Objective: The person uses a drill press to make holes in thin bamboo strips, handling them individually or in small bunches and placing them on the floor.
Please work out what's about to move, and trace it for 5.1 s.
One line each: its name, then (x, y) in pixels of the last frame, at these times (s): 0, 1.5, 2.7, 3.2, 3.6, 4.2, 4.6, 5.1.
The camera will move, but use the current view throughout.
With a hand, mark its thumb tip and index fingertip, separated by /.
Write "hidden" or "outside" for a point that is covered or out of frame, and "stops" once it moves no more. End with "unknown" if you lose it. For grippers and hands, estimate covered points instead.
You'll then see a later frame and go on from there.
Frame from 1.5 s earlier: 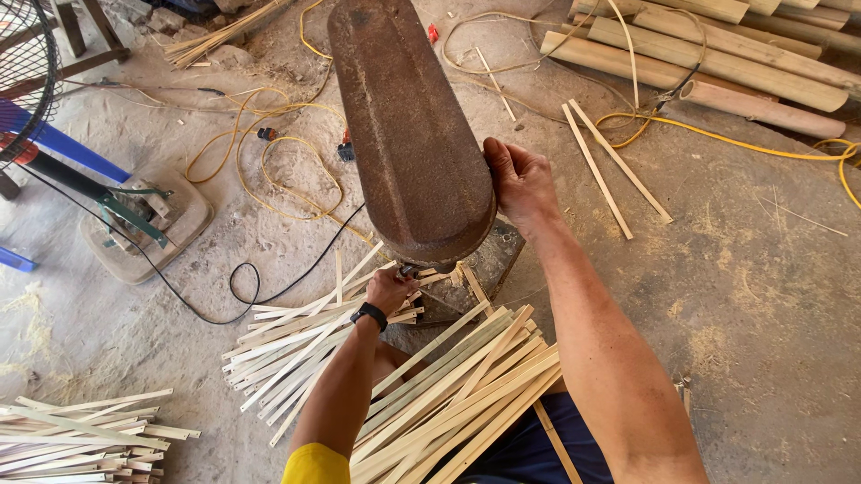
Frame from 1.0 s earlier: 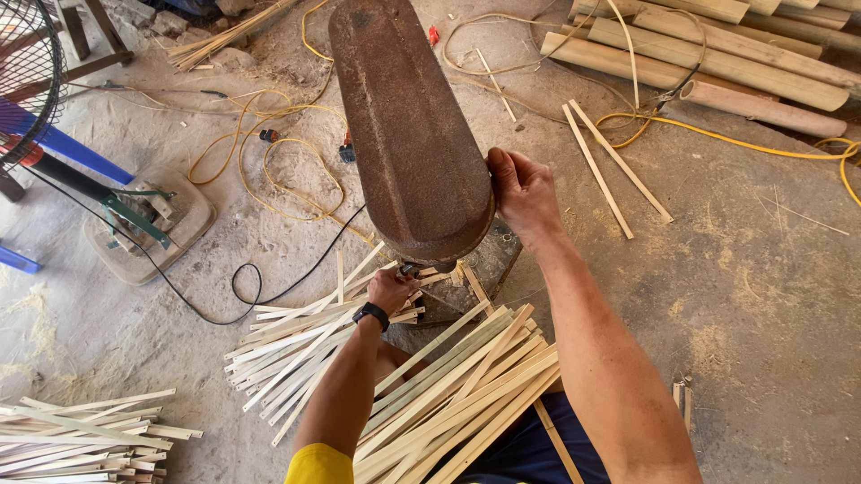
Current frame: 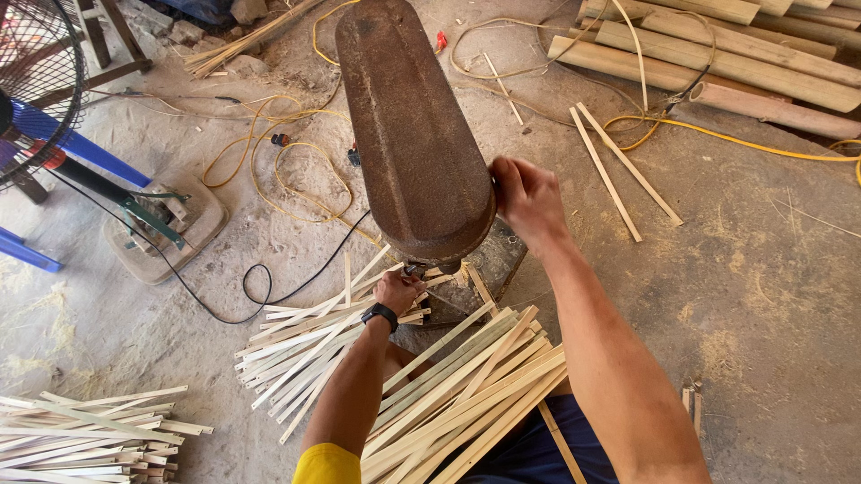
drill press feed lever: (492, 177) (489, 163) (482, 212) (483, 160) (518, 148) (492, 161) stops
thin greenish bamboo strip: hidden hidden hidden hidden hidden (410, 361) (380, 333) (377, 311)
left hand: (423, 283)/(415, 284) (420, 288)/(412, 291) (410, 287)/(404, 287) (424, 287)/(418, 287) (419, 287)/(408, 277) (463, 332)/(464, 328) (420, 309)/(421, 301) (419, 294)/(416, 291)
right hand: (500, 163)/(485, 186) (490, 151)/(480, 160) (489, 216)/(473, 216) (484, 145)/(469, 162) (519, 128)/(504, 152) (493, 145)/(481, 167) (493, 148)/(482, 169) (494, 153)/(481, 171)

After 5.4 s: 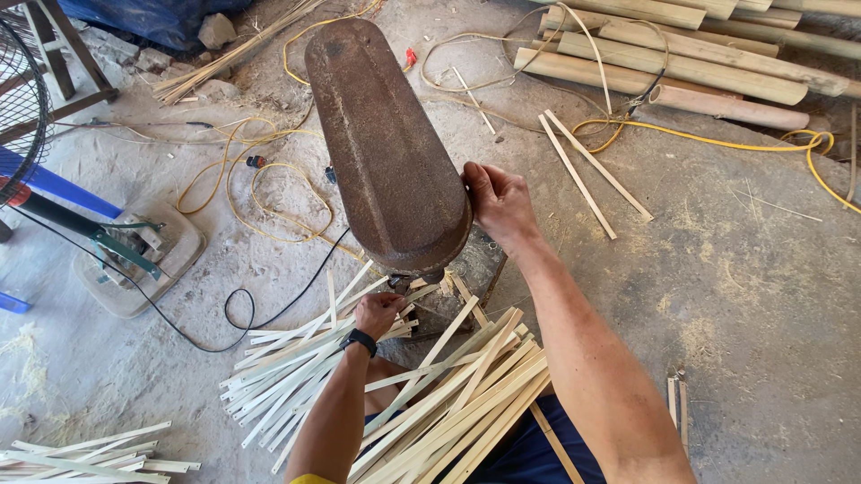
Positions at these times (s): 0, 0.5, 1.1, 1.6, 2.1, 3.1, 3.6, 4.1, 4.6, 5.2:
drill press feed lever: (467, 183) (476, 205) (468, 188) (459, 162) (458, 164) (459, 164) (470, 186) (476, 203) (471, 198) (459, 157)
thin greenish bamboo strip: (363, 319) (364, 318) (368, 322) (341, 339) hidden hidden hidden hidden hidden hidden
thin bamboo strip: hidden hidden hidden hidden (390, 385) (361, 324) (360, 320) (365, 318) (365, 316) (352, 340)
left hand: (403, 300)/(399, 297) (404, 300)/(400, 296) (404, 301)/(401, 298) (388, 313)/(375, 301) (441, 365)/(440, 361) (394, 302)/(392, 298) (393, 300)/(392, 298) (405, 294)/(401, 294) (405, 295)/(399, 294) (400, 305)/(394, 298)
right hand: (466, 172)/(457, 190) (480, 202)/(468, 204) (472, 173)/(458, 195) (459, 147)/(450, 166) (457, 151)/(448, 172) (460, 152)/(451, 170) (472, 177)/(458, 191) (480, 202)/(466, 204) (476, 188)/(462, 201) (459, 144)/(450, 159)

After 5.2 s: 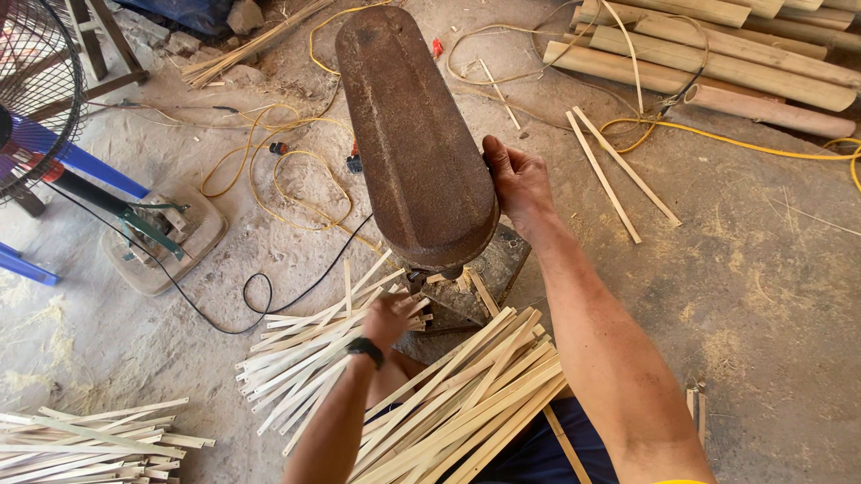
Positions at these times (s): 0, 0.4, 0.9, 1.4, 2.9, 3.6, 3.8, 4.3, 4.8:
drill press feed lever: (486, 157) (488, 159) (484, 162) (491, 174) (485, 163) (487, 168) (488, 170) (495, 198) (501, 220)
thin bamboo strip: hidden (428, 366) (380, 319) (380, 315) hidden hidden hidden hidden hidden
thin bamboo strip: hidden hidden (439, 362) (439, 362) (439, 362) (380, 317) stops
left hand: (415, 304)/(410, 297) (461, 334)/(461, 332) (415, 299)/(414, 293) (417, 296)/(417, 291) (437, 317)/(435, 313) (414, 297)/(411, 295) stops
right hand: (487, 144)/(475, 159) (489, 145)/(478, 161) (483, 149)/(473, 165) (496, 165)/(482, 187) (488, 151)/(473, 166) (490, 156)/(476, 175) (491, 157)/(476, 177) (503, 192)/(486, 203) (511, 217)/(492, 220)

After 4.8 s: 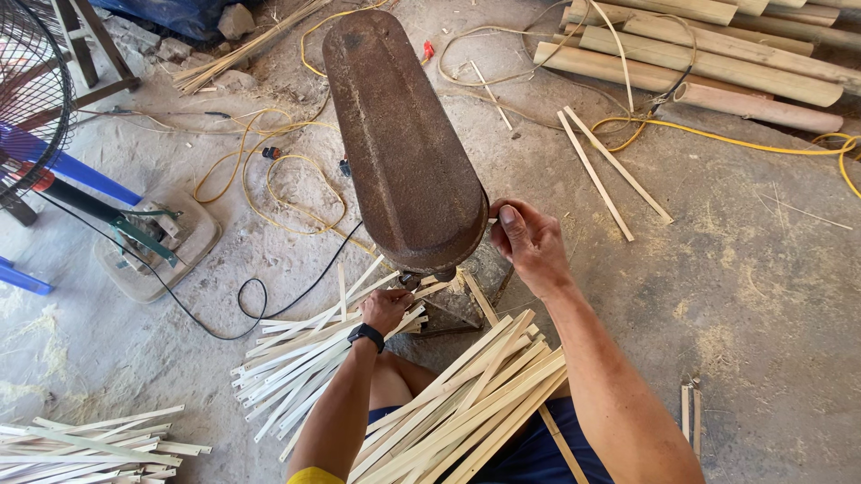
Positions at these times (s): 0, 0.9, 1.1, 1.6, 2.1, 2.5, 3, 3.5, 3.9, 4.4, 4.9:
drill press feed lever: (494, 218) (476, 163) (478, 165) (478, 169) (480, 170) (478, 171) (475, 165) (485, 187) (490, 208) (480, 182) (470, 155)
thin bamboo strip: hidden (433, 379) (430, 359) (377, 320) (376, 317) (379, 327) (375, 314) (377, 313) (377, 312) (377, 312) (360, 327)
left hand: (411, 296)/(408, 294) (456, 344)/(457, 344) (455, 335)/(458, 335) (409, 301)/(401, 300) (413, 306)/(406, 302) (407, 300)/(405, 306) (411, 293)/(408, 293) (411, 292)/(409, 292) (411, 291)/(410, 291) (411, 292)/(409, 292) (404, 309)/(393, 294)
right hand: (504, 214)/(485, 217) (477, 153)/(467, 172) (477, 155)/(468, 170) (479, 159)/(468, 176) (479, 160)/(469, 175) (479, 162)/(469, 175) (476, 153)/(469, 172) (490, 180)/(475, 194) (496, 201)/(482, 205) (484, 167)/(471, 189) (469, 139)/(462, 161)

